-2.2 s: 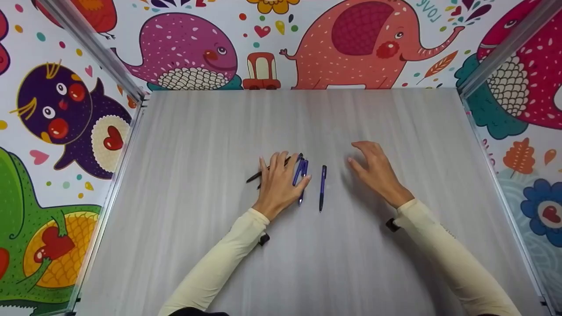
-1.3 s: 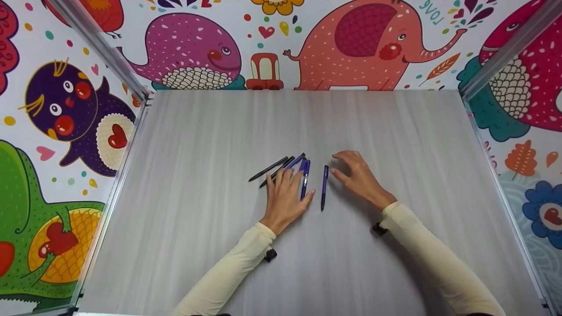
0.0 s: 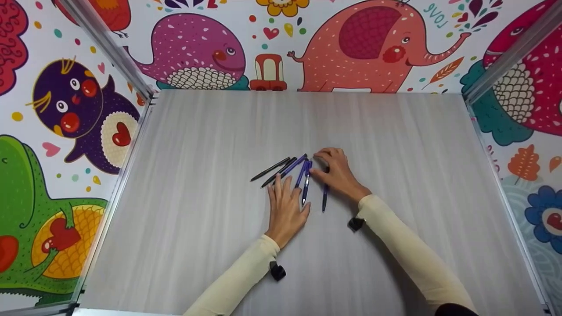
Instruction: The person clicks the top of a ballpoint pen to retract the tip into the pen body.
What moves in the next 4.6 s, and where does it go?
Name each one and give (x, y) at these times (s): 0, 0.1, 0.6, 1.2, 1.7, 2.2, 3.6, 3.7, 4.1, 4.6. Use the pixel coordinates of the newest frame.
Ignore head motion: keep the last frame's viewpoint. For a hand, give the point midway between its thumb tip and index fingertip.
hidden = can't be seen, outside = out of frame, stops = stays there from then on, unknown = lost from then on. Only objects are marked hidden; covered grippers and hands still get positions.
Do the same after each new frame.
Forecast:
blue pen with silver band: (306, 183) (306, 183) (307, 182) (313, 173) (319, 169) (321, 168) (329, 174) (329, 174) (329, 177) (328, 180)
left hand: (305, 202) (305, 202) (306, 201) (303, 192) (306, 185) (309, 184) (328, 197) stops
right hand: (312, 167) (311, 167) (311, 170) (323, 165) (333, 163) (336, 162) (332, 164) (332, 165) (331, 167) (328, 169)

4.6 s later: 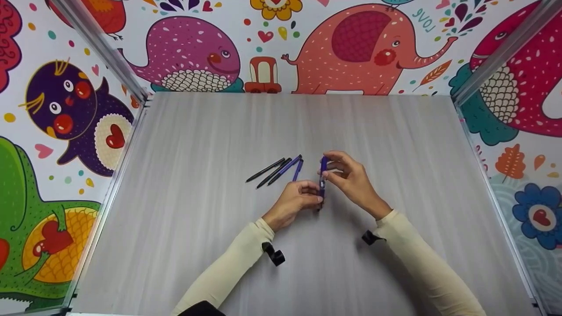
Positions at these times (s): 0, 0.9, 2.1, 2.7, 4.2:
blue pen with silver band: (322, 179) (324, 180) (329, 182) (323, 194) (327, 215)
left hand: (322, 200) (324, 200) (316, 197) (306, 202) (312, 219)
right hand: (323, 168) (325, 169) (346, 178) (341, 197) (347, 221)

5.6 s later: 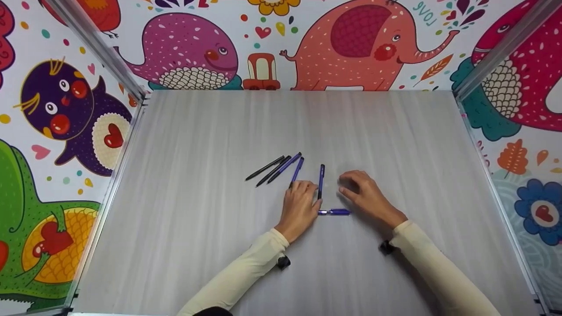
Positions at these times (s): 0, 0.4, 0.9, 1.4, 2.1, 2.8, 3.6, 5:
blue ballpoint pen with black grip: (321, 184) (321, 184) (321, 184) (320, 180) (328, 164) (332, 168) (327, 174) (332, 169)
left hand: (320, 198) (319, 198) (319, 200) (317, 197) (323, 182) (332, 186) (326, 191) (320, 183)
right hand: (339, 188) (332, 180) (323, 174) (325, 171) (334, 156) (332, 156) (329, 164) (352, 163)

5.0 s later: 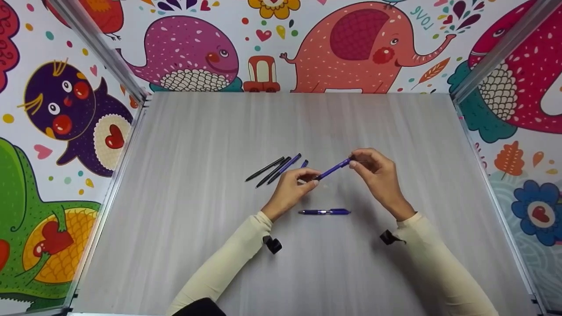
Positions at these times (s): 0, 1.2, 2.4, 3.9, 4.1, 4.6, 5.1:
blue ballpoint pen with black grip: (332, 169) (328, 193) (327, 199) stops
left hand: (320, 183) (312, 199) (311, 201) (293, 192) stops
right hand: (351, 164) (348, 197) (346, 204) (338, 186) (332, 180) (317, 171) (311, 168)

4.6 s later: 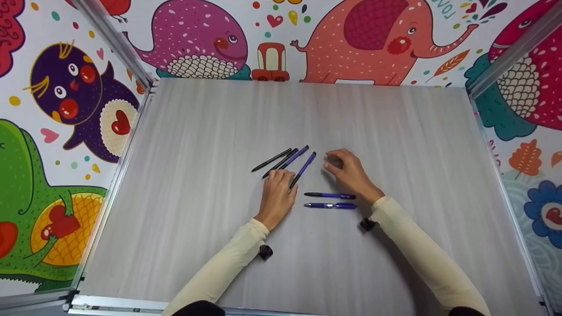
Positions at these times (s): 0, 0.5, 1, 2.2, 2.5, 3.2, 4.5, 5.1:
blue ballpoint pen with black grip: (303, 169) (303, 169) (305, 167) (307, 165) (312, 162) (325, 159) (336, 161) (337, 161)
left hand: (296, 185) (297, 184) (297, 183) (298, 180) (301, 177) (317, 174) (333, 178) (334, 178)
right hand: (325, 164) (318, 160) (312, 161) (318, 159) (323, 157) (337, 146) stops

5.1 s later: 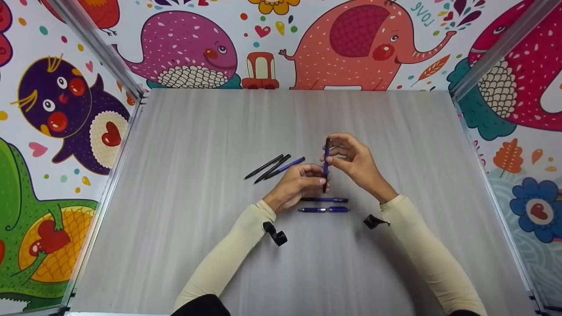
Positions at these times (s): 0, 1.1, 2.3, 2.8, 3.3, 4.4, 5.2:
blue ballpoint pen with black grip: (326, 165) (325, 166) (321, 174) (321, 180) (321, 184) (321, 188) (319, 191)
left hand: (326, 182) (319, 183) (305, 179) (307, 184) (309, 187) (308, 190) (287, 182)
right hand: (328, 153) (336, 154) (342, 179) (343, 187) (343, 191) (343, 193) (325, 172)

